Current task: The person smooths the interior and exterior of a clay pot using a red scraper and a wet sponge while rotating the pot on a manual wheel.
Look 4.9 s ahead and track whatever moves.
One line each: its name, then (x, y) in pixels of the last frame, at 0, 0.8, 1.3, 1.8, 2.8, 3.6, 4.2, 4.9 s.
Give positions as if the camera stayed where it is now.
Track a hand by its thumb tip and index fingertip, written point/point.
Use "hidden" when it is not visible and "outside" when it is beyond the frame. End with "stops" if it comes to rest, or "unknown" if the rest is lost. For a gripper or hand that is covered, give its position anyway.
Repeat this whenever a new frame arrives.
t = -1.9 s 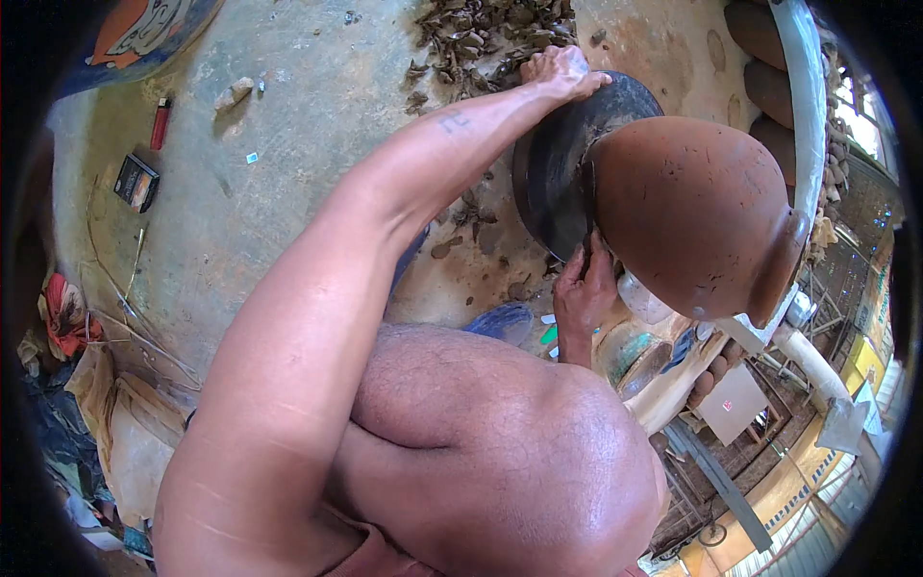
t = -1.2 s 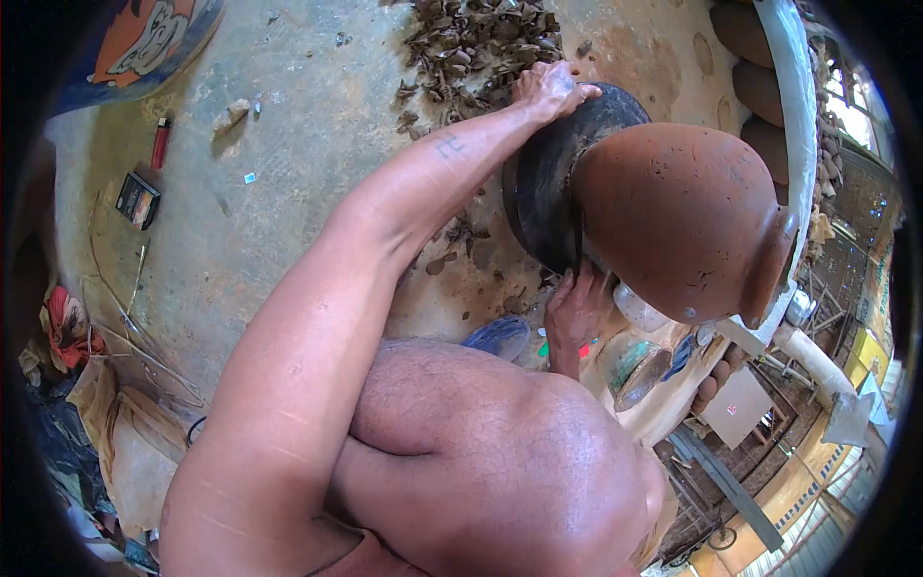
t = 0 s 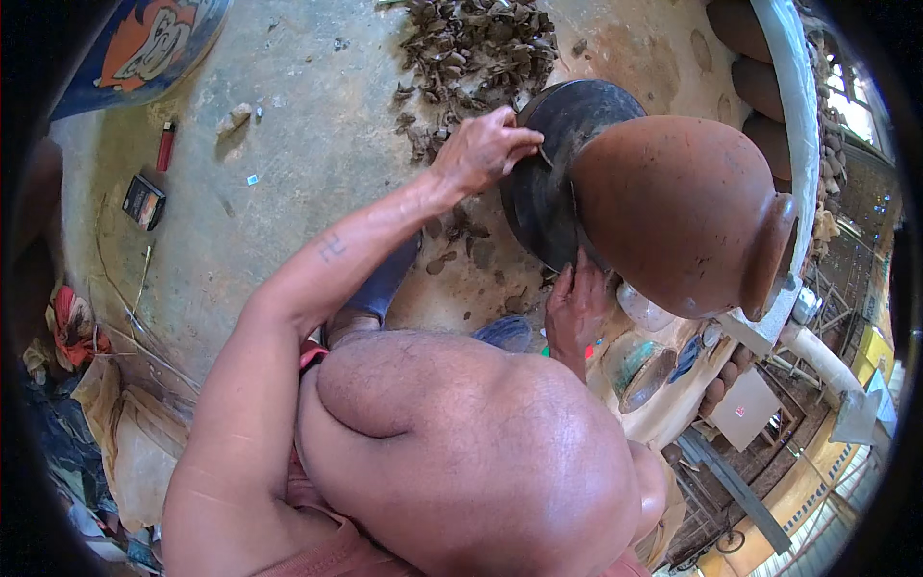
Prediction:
large clay pot: (681, 216) (681, 216) (594, 104) (600, 105) (595, 108) (605, 163) (634, 184) (643, 187)
black pottery wheel: (565, 173) (565, 173) (511, 184) (516, 176) (525, 179) (482, 207) (504, 212) (505, 211)
dark rectangular sponge: hidden (578, 390) (578, 390) (600, 397) (651, 381) (761, 360) (797, 263) (791, 283)
dark metal trimming blade: (573, 239) (552, 347) (542, 386) (535, 393) stops
left hand: (534, 152)/(540, 139) (521, 101)/(522, 61) (465, 53)/(460, 44) (401, 82)/(418, 74) (507, 65)/(499, 60) (531, 65)/(518, 69) (501, 183)/(475, 182) (528, 106)/(495, 107)
right hand: (570, 270)/(581, 249) (540, 380)/(548, 375) (537, 384)/(554, 388) (578, 400)/(606, 392) (648, 373)/(649, 374) (752, 346)/(773, 346) (778, 267)/(805, 241) (776, 284)/(798, 257)

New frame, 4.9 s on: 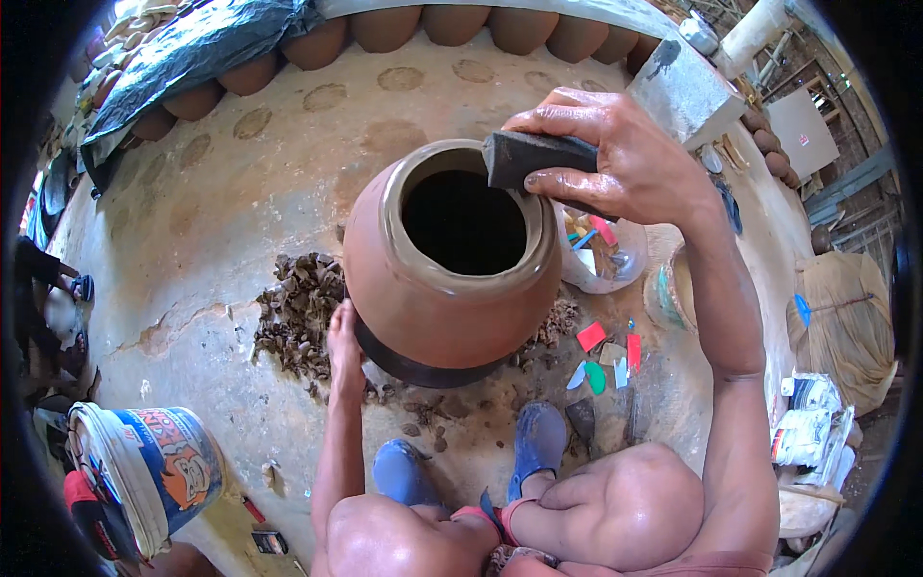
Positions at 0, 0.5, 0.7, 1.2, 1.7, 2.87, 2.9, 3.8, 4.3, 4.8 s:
large clay pot: (451, 257) (435, 252) (436, 258) (392, 260) (379, 257) (350, 256) (349, 253) (355, 251) (344, 249) (334, 243)
black pottery wheel: (437, 368) (426, 369) (434, 375) (442, 358) (448, 355) (433, 320) (431, 319) (445, 324) (431, 325) (422, 319)
dark rectangular sponge: (534, 160) (557, 175) (587, 218) (576, 238) (579, 245) (558, 287) (558, 287) (535, 285) (519, 278) (514, 280)
left hand: (357, 315)/(362, 323) (351, 324)/(369, 326) (435, 388)/(444, 405) (411, 381)/(428, 394) (378, 363)/(389, 365) (372, 360)/(383, 361) (386, 369)/(401, 377) (399, 376)/(403, 378) (404, 381)/(407, 388) (375, 365)/(384, 373)
right hand: (534, 183)/(513, 127) (549, 191)/(550, 147) (568, 229)/(573, 181) (547, 267)/(568, 210) (549, 275)/(574, 224) (526, 301)/(553, 270) (528, 302)/(554, 272) (508, 300)/(523, 275) (494, 290)/(510, 270) (490, 298)/(506, 278)

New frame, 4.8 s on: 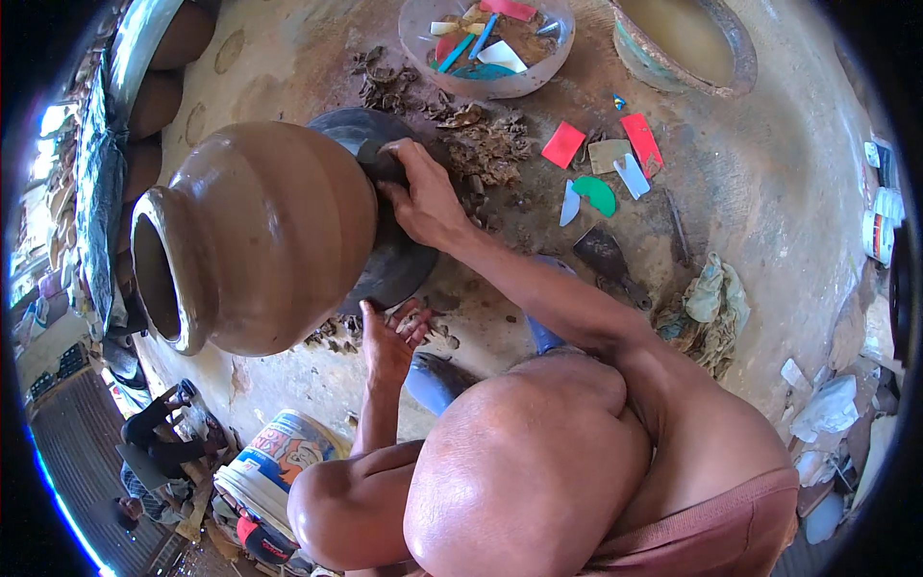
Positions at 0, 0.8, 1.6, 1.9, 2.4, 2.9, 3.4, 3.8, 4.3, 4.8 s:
large clay pot: (257, 238) (264, 246) (266, 253) (271, 269) (304, 247) (270, 253) (240, 268) (253, 258) (245, 278) (233, 281)
black pottery wheel: (381, 224) (387, 213) (387, 211) (386, 216) (422, 201) (395, 212) (367, 229) (380, 224) (373, 234) (360, 235)
dark rectangular sponge: (381, 162) (731, 166) (735, 188) stops
long red plastic scraper: (642, 143) (642, 143) (643, 128) outside (499, 10) (425, 8) (333, 158) (353, 150) (352, 155) (336, 160)
left hand: (355, 301)/(381, 293) (318, 308)/(323, 293) (323, 318)/(329, 299) (333, 326)/(337, 307) (352, 320)/(360, 305) (292, 311)/(303, 298) (295, 299)/(305, 292) (332, 335)/(342, 327) (280, 293)/(303, 276) (311, 303)/(330, 288)
right hand: (386, 187)/(385, 157) (720, 177)/(738, 151) (640, 139)/(646, 129) (518, 7)/(522, 1) (525, 27)/(526, 21) (429, 32)/(455, 17) (356, 173)/(342, 162) (377, 169)/(355, 156) (372, 171)/(356, 159) (366, 177)/(349, 166)

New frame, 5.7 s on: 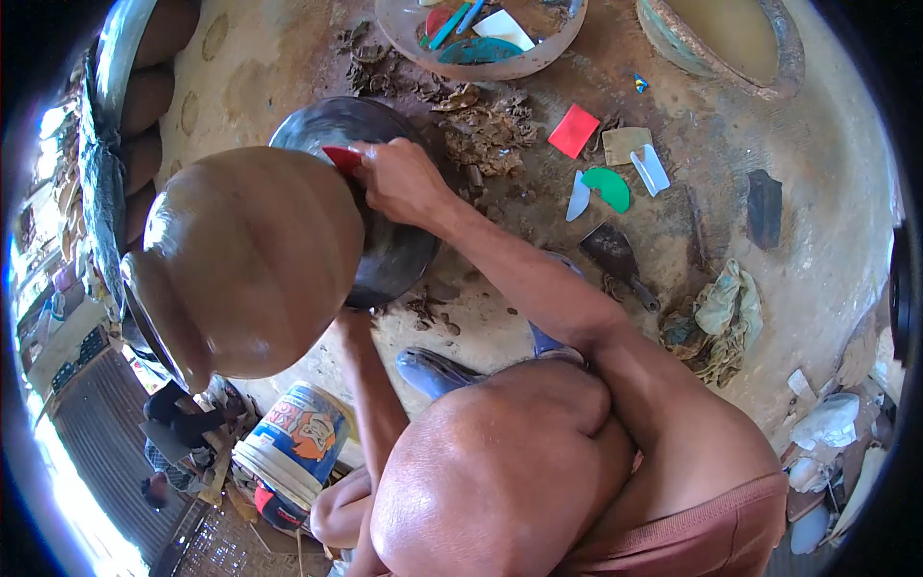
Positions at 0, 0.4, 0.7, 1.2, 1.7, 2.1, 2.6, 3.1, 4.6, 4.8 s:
large clay pot: (245, 263) (259, 250) (258, 249) (264, 244) (260, 247) (264, 244) (284, 245) (285, 248) (301, 225) (283, 232)
black pottery wheel: (371, 213) (386, 207) (384, 205) (390, 197) (384, 199) (388, 200) (394, 187) (389, 194) (415, 174) (402, 182)
long red plastic scraper: (342, 160) (366, 152) (365, 156) (371, 152) (361, 159) (363, 154) (371, 168) (363, 173) (385, 165) (366, 167)
left hand: (319, 281)/(342, 260) (331, 282)/(359, 264) (395, 281)/(421, 269) (359, 279)/(392, 263) (337, 283)/(362, 262) (340, 280)/(367, 264) (346, 283)/(359, 268) (334, 286)/(352, 267) (388, 271)/(407, 259) (367, 277)/(385, 259)
right hand: (363, 173)/(353, 165) (385, 173)/(370, 161) (383, 178)/(373, 165) (390, 171)/(376, 162) (388, 178)/(372, 168) (389, 170)/(377, 161) (396, 184)/(374, 171) (393, 179)/(375, 170) (406, 181)/(385, 170) (397, 179)/(382, 167)

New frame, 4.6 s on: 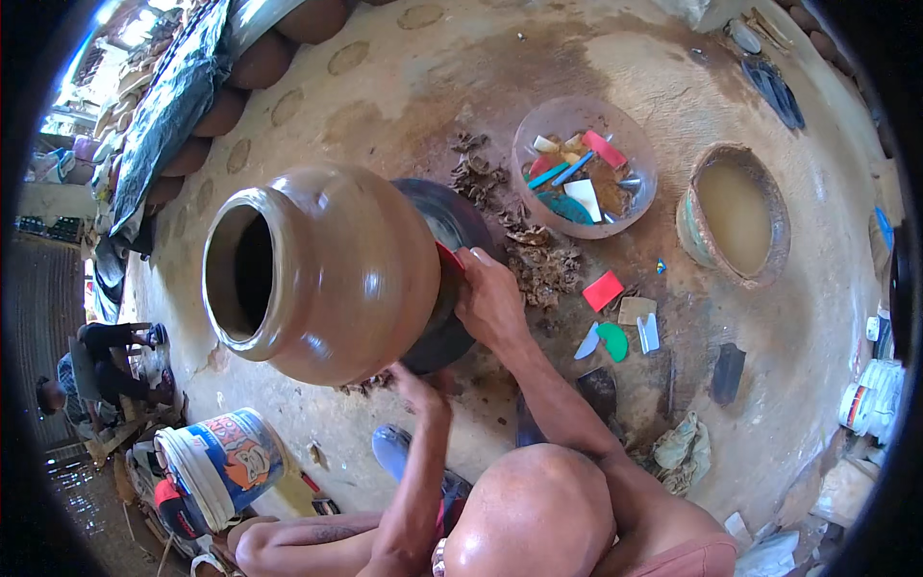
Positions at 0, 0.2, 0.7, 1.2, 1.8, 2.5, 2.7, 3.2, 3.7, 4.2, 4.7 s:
large clay pot: (322, 274) (306, 272) (276, 280) (268, 282) (302, 270) (289, 273) (285, 279) (251, 286) (281, 276) (240, 289) (305, 269)
black pottery wheel: (440, 277) (429, 280) (403, 286) (395, 287) (423, 285) (414, 292) (412, 292) (382, 293) (405, 287) (369, 291) (426, 283)
long red plastic scraper: (448, 260) (436, 254) (410, 246) (398, 255) (436, 258) (434, 192) (405, 204) (383, 220) (417, 230) (360, 249) (435, 236)
left hand: (386, 353)/(402, 349) (368, 350)/(385, 342) (343, 348)/(358, 342) (311, 356)/(325, 342) (380, 361)/(403, 357) (338, 329)/(352, 320) (317, 325)/(331, 314) (316, 342)/(325, 331) (331, 339)/(345, 325) (347, 346)/(360, 337) (352, 354)/(373, 346)
right hand: (459, 281)/(446, 264) (456, 276)/(450, 261) (447, 273)/(437, 253) (428, 286)/(416, 267) (454, 293)/(440, 267) (453, 229)/(443, 197) (436, 223)/(418, 197) (427, 240)/(404, 218) (442, 253)/(425, 229) (454, 264)/(435, 239) (441, 263)/(425, 239)

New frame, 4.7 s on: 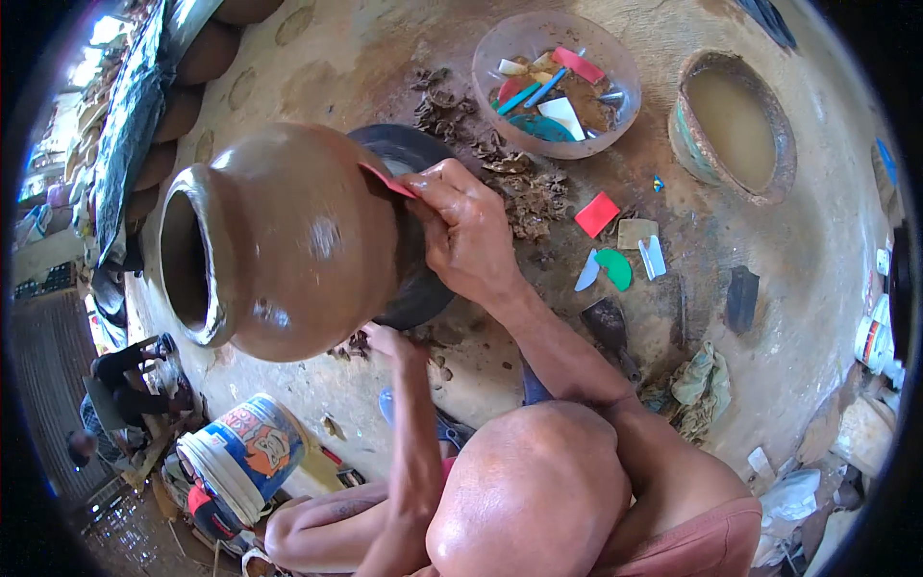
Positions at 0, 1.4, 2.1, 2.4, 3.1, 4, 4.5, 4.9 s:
large clay pot: (281, 242) (261, 252) (283, 235) (264, 249) (269, 243) (278, 240) (274, 243) (277, 236)
black pottery wheel: (408, 231) (389, 237) (410, 227) (393, 233) (399, 231) (408, 233) (404, 236) (411, 230)
long red plastic scraper: (388, 180) (349, 220) (384, 192) (353, 228) (342, 204) (345, 209) (334, 221) (339, 208)
left hand: (343, 319)/(364, 306) (348, 313)/(367, 303) (379, 309)/(406, 298) (374, 323)/(402, 309) (333, 312)/(359, 298) (350, 310)/(374, 296) (335, 311)/(354, 294) (373, 307)/(402, 300)
right hand: (400, 208)/(375, 185) (398, 228)/(369, 208) (433, 214)/(399, 192) (412, 239)/(368, 218) (404, 233)/(350, 189) (407, 235)/(344, 193) (398, 236)/(332, 206) (404, 232)/(341, 194)

